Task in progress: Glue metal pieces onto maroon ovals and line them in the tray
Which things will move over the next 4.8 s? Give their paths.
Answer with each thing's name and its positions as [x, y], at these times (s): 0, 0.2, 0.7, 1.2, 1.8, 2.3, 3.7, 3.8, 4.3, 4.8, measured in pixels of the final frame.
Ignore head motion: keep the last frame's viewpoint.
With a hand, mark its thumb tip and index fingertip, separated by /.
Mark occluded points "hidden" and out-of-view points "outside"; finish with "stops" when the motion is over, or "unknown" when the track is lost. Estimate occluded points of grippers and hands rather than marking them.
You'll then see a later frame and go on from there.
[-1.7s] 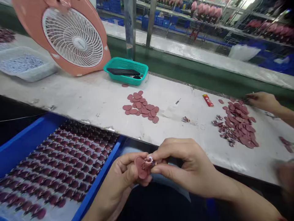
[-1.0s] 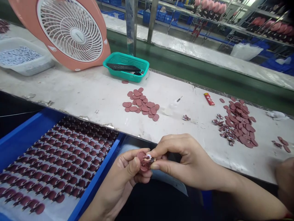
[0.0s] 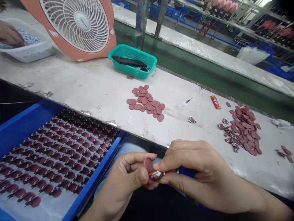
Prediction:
maroon oval piece: [149, 168] [148, 167] [143, 166] [141, 167] [140, 166] [132, 163] [15, 197] [9, 212] [27, 219] [31, 215]
small metal piece: [157, 175] [155, 174] [150, 171] [146, 171] [144, 171] [135, 167] [17, 193] [7, 210] [19, 220] [25, 215]
left hand: [150, 169]/[154, 158] [151, 166]/[155, 157] [146, 168]/[153, 158] [141, 163]/[150, 157] [144, 164]/[148, 156] [134, 161]/[141, 154] [47, 182]/[49, 177] [30, 202]/[32, 197] [34, 212]/[37, 215] [76, 155]/[75, 147]
right hand: [162, 180]/[154, 176] [160, 179]/[154, 177] [156, 181]/[148, 174] [152, 176]/[143, 173] [149, 174]/[147, 181] [142, 169]/[137, 171] [141, 162]/[135, 160] [147, 157]/[142, 155] [153, 153]/[148, 150] [181, 116]/[200, 103]

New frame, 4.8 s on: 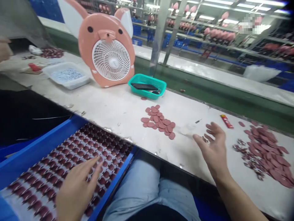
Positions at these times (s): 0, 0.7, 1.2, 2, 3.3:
small metal piece: outside [56, 219] stops
clear glue bottle with needle tip: [190, 130] [198, 144] [186, 175] [217, 171] [214, 193]
maroon oval piece: hidden [168, 156] [171, 189] [149, 173] [154, 177]
left hand: [99, 167]/[97, 159] [167, 160]/[174, 160] [169, 194]/[174, 189] [145, 177]/[149, 163] [153, 182]/[153, 166]
right hand: [193, 135]/[211, 123] [188, 146]/[189, 142] [174, 184]/[175, 174] [221, 176]/[202, 155] [216, 206]/[199, 175]

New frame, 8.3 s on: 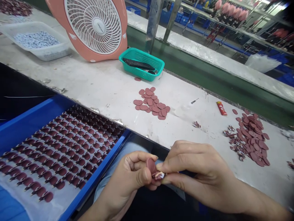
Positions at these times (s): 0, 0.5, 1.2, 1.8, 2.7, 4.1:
maroon oval piece: [152, 168] [149, 167] [148, 166] [146, 158] [131, 143] [57, 195]
small metal piece: [159, 176] [157, 173] [153, 172] [151, 162] [125, 147] [53, 194]
left hand: [153, 170]/[155, 162] [149, 166]/[153, 160] [146, 163]/[150, 159] [143, 156]/[148, 148] [133, 146]/[129, 144] [57, 195]/[61, 190]
right hand: [164, 180]/[157, 176] [163, 177]/[152, 172] [157, 175]/[151, 171] [154, 164]/[150, 161] [140, 157]/[138, 151] [157, 154]/[154, 155]

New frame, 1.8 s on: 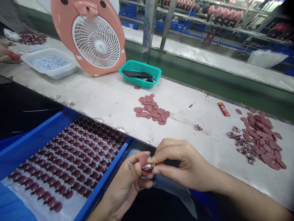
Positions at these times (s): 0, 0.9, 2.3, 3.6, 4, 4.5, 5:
clear glue bottle with needle tip: [185, 114] [185, 114] [185, 114] [169, 133] [157, 149] [160, 154] [175, 166]
maroon oval piece: [144, 164] [132, 149] [67, 203] hidden [75, 197] stops
small metal piece: [148, 167] [126, 154] [63, 202] hidden [72, 195] stops
maroon oval piece: hidden hidden hidden [152, 145] [141, 154] [137, 156] [137, 158]
left hand: [142, 162]/[148, 154] [133, 153]/[130, 150] [66, 204]/[70, 199] [153, 144]/[153, 141] [148, 164]/[142, 147] [138, 164]/[140, 149] [130, 158]/[137, 149]
right hand: [152, 169]/[149, 167] [140, 163]/[138, 157] [159, 160]/[154, 160] [153, 139]/[159, 133] [155, 142]/[154, 139] [157, 151]/[157, 144] unknown

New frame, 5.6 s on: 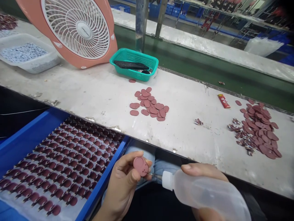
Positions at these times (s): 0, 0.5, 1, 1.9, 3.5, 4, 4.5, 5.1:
clear glue bottle with needle tip: [207, 193] [200, 190] [201, 190] [199, 183] [179, 105] stops
maroon oval piece: [141, 166] [141, 166] [141, 166] [141, 167] hidden hidden hidden [162, 162]
small metal piece: [199, 122] [199, 122] [199, 122] [199, 122] [196, 116] [196, 117] [188, 137] [171, 160]
right hand: [208, 206]/[182, 169] [198, 204]/[186, 166] [200, 201]/[186, 164] [195, 196]/[183, 161] [195, 114]/[198, 116] [193, 118]/[195, 118] [191, 134]/[182, 133] [174, 165]/[169, 161]

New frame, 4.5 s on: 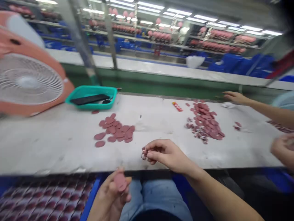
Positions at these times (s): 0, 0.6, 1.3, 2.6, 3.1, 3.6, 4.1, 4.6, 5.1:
maroon oval piece: hidden [115, 194] [115, 195] [115, 201] [101, 210] [86, 220] outside [75, 220] [63, 218]
small metal piece: [145, 153] [118, 189] [118, 198] [114, 208] [100, 216] outside outside outside outside
small metal piece: hidden [148, 93] [148, 93] [148, 93] [148, 93] [156, 97] [154, 145] stops
right hand: [144, 151]/[141, 151] [123, 193]/[117, 190] [123, 199]/[112, 202] [119, 209]/[112, 204] [144, 109]/[142, 107] [155, 96]/[157, 98] [113, 197]/[107, 189] outside outside

